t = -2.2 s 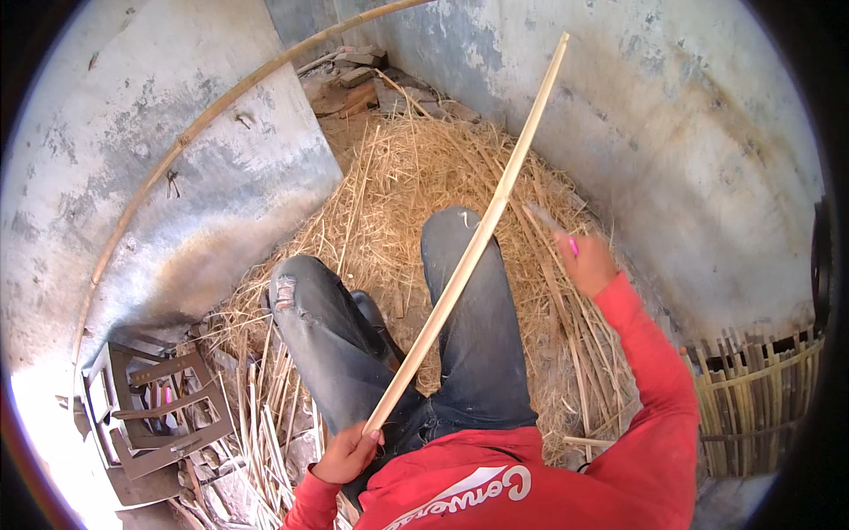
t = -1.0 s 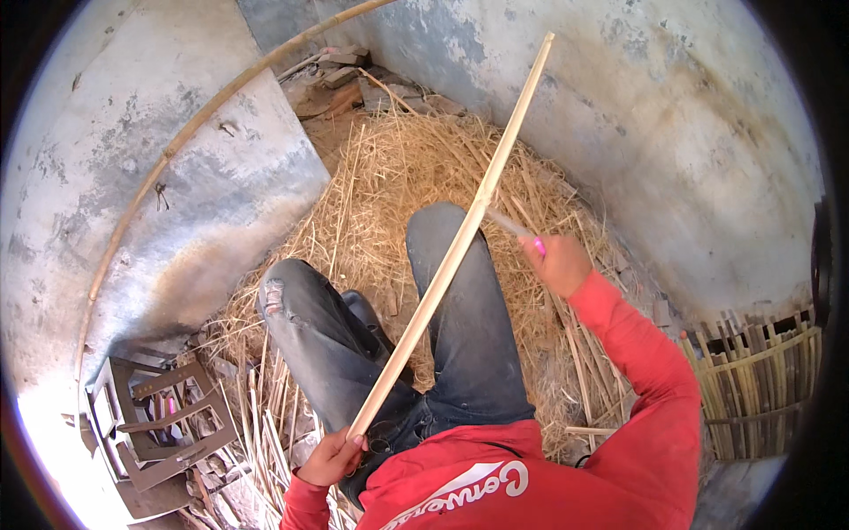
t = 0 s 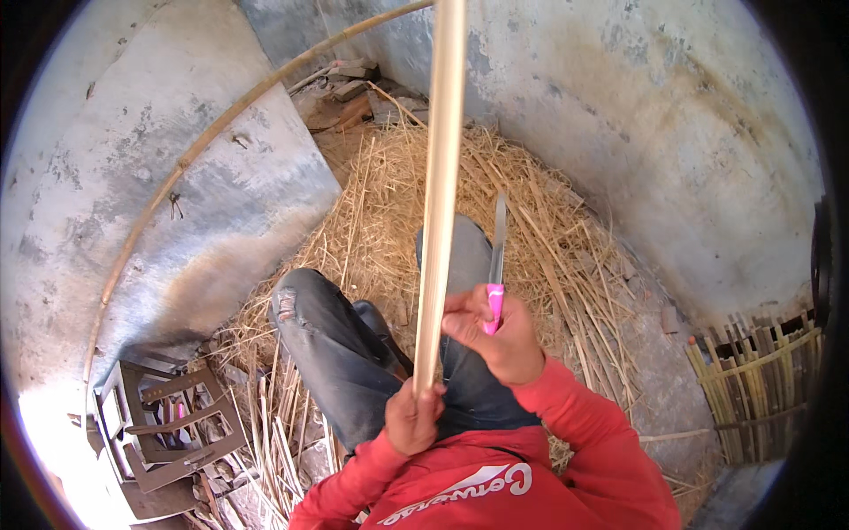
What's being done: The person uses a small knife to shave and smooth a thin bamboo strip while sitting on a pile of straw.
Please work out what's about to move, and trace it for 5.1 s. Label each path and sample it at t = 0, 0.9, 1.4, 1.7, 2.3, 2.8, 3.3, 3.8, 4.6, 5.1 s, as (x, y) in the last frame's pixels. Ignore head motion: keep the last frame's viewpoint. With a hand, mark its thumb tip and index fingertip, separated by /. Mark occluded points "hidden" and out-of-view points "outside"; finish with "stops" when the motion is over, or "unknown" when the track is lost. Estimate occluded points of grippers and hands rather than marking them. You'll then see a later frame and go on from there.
long pale bamboo strip: (440, 199) (295, 179) (444, 149) (459, 161) (457, 152) (458, 150) (459, 153) (454, 151) (459, 154) (463, 153)
small knife with pink handle: (496, 276) (528, 259) (530, 281) (512, 283) (510, 290) (512, 283) (499, 355) (509, 287) (501, 303) (500, 262)
left hand: (429, 388)/(439, 388) (327, 196)/(343, 167) (458, 150)/(465, 167) (473, 172)/(473, 190) (469, 152)/(471, 175) (469, 155)/(469, 178) (473, 156)/(474, 179) (467, 154)/(469, 177) (470, 156)/(472, 179) (473, 158)/(473, 184)
right hand: (451, 318)/(482, 320) (514, 275)/(505, 279) (531, 281)/(548, 291) (512, 284)/(536, 295) (509, 289)/(532, 304) (510, 290)/(530, 300) (505, 343)/(528, 345) (513, 291)/(513, 287) (518, 309)/(483, 289) (517, 274)/(486, 255)

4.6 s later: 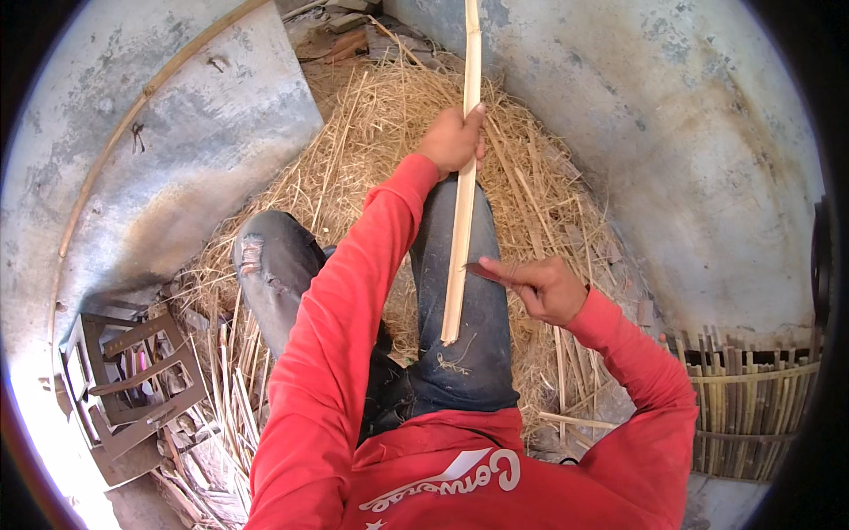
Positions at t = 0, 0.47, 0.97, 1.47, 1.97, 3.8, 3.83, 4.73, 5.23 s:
long pale bamboo strip: (472, 101) (477, 100) (474, 101) (473, 101) (470, 96) (477, 107) (475, 107) (485, 113) (489, 116)
small knife with pink handle: (499, 277) (503, 231) (491, 282) (496, 275) (488, 357) (500, 248) (499, 248) (502, 232) (485, 237)
left hand: (485, 105)/(482, 131) (489, 108)/(482, 137) (486, 108)/(483, 138) (482, 105)/(483, 132) (481, 103)/(478, 125) (486, 112)/(477, 135) (486, 112)/(478, 135) (500, 121)/(489, 146) (488, 129)/(493, 148)
right hand: (515, 285)/(482, 259) (519, 246)/(490, 220) (509, 290)/(470, 271) (503, 286)/(480, 261) (500, 364)/(472, 355) (514, 254)/(485, 232) (515, 255)/(485, 233) (511, 242)/(496, 213) (497, 249)/(473, 219)

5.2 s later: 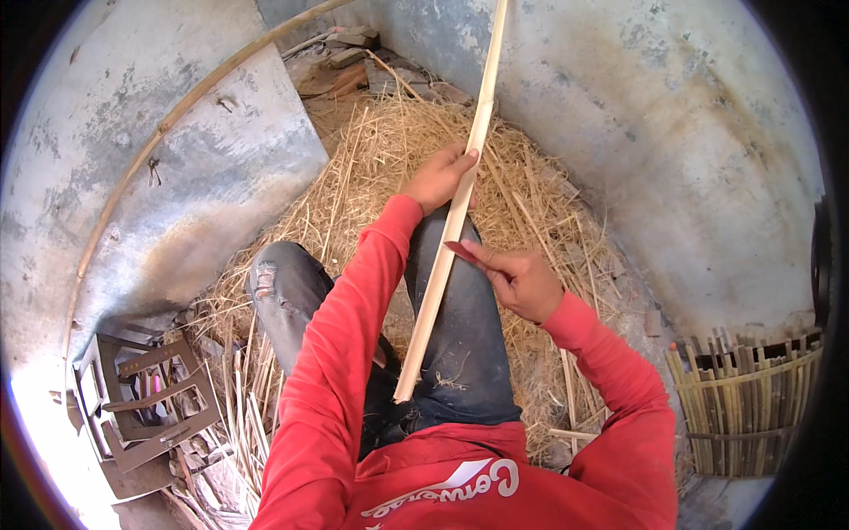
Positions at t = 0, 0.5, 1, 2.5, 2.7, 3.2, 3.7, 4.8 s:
long pale bamboo strip: (475, 146) (492, 159) stops
small knife with pink handle: (475, 260) (490, 235) (501, 230) (500, 232) (485, 244) (501, 231) stops
left hand: (475, 158)/(481, 176) (495, 169)/(479, 190) (494, 172)/(473, 190) stops
right hand: (488, 270)/(462, 243) (503, 243)/(479, 217) (511, 240)/(496, 212) (510, 241)/(497, 216) (497, 255)/(480, 229) (510, 247)/(491, 219) stops

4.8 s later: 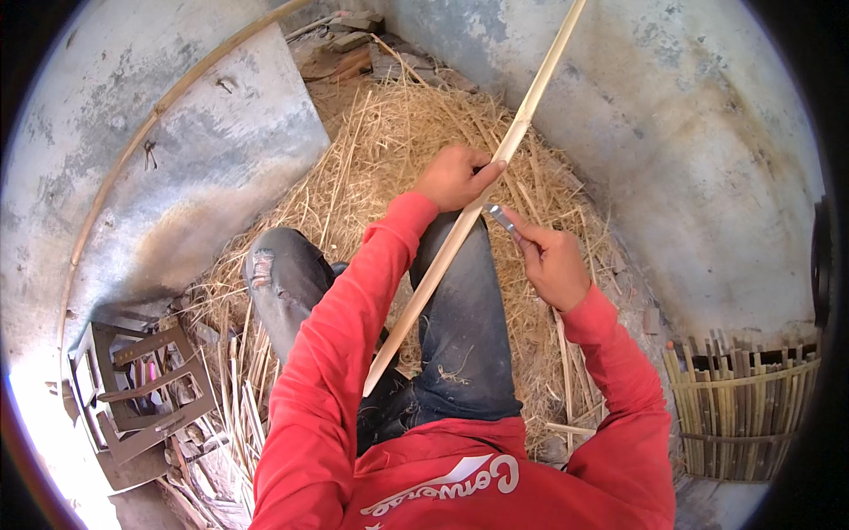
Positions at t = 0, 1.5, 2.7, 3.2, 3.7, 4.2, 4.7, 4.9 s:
small knife with pink handle: (512, 229) (503, 239) (456, 323) (494, 254) (497, 248) (473, 305) (451, 332) (490, 318)
right hand: (521, 238)/(506, 209) (514, 248)/(499, 220) (473, 317)/(445, 301) (502, 264)/(485, 236) (507, 258)/(494, 228) (478, 311)/(456, 289) (469, 338)/(441, 314) (479, 322)/(471, 282)

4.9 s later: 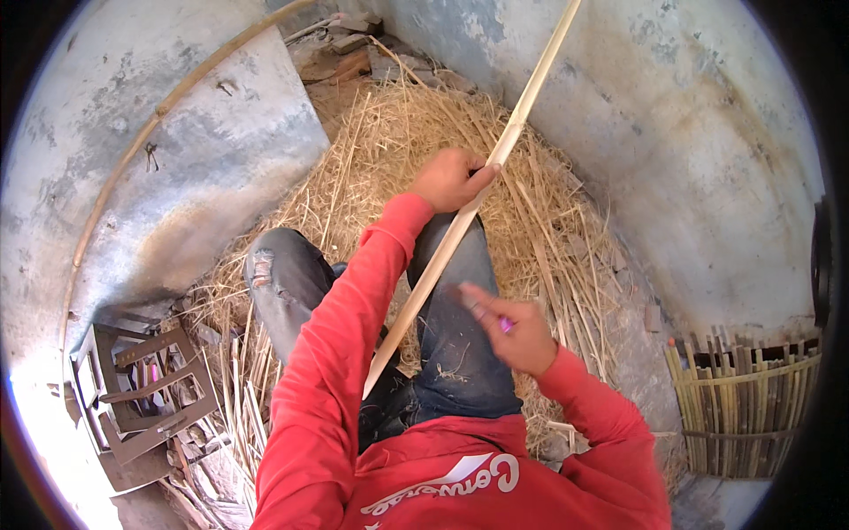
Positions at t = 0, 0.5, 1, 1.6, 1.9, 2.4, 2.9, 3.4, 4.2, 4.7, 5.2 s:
long pale bamboo strip: (499, 158) (465, 203) (471, 235) (423, 258) (434, 252) (435, 278) (441, 269) (440, 271) (440, 280) stops
small knife with pink handle: (488, 315) (529, 295) (539, 215) (504, 217) (502, 227) (493, 273) (506, 294) (490, 296) (580, 204) (497, 298) (507, 272)
left hand: (499, 169)/(470, 182) (465, 216)/(462, 222) (379, 369)/(383, 368) (307, 423)/(301, 435) (325, 404)/(321, 408) (393, 349)/(398, 348) (419, 300)/(420, 300) (426, 295)/(424, 293) (417, 313)/(414, 311) (414, 316)/(409, 315) (408, 322)/(406, 320)
right hand: (477, 319)/(468, 280) (513, 299)/(517, 275) (506, 212)/(509, 199) (473, 211)/(482, 228) (478, 218)/(474, 216) (487, 280)/(479, 251) (494, 301)/(518, 311) (478, 302)/(509, 314) (567, 212)/(584, 232) (491, 306)/(513, 317) (498, 277)/(522, 294)

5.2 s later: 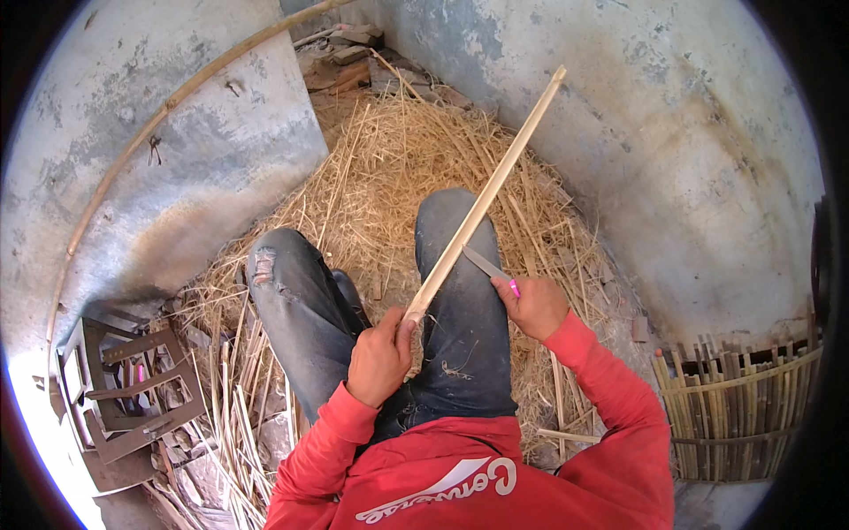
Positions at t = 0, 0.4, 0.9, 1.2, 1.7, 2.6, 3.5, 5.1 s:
long pale bamboo strip: (435, 281) (424, 304) (427, 295) (424, 296) (426, 292) (417, 300) (414, 291) (419, 227)
small knife with pink handle: (501, 277) (548, 234) (500, 284) (514, 250) (493, 287) (534, 227) (543, 212) (558, 225)
left hand: (407, 323)/(405, 321) (377, 363)/(376, 361) (391, 351)/(388, 350) (380, 364)/(379, 363) (364, 382)/(365, 382) (339, 399)/(340, 399) (313, 417)/(315, 422) (300, 393)/(306, 408)
right hand: (494, 281)/(516, 299) (539, 233)/(549, 260) (493, 290)/(516, 304) (510, 258)/(528, 278) (487, 295)/(512, 311) (530, 233)/(541, 252) (537, 215)/(549, 238) (533, 216)/(537, 224)

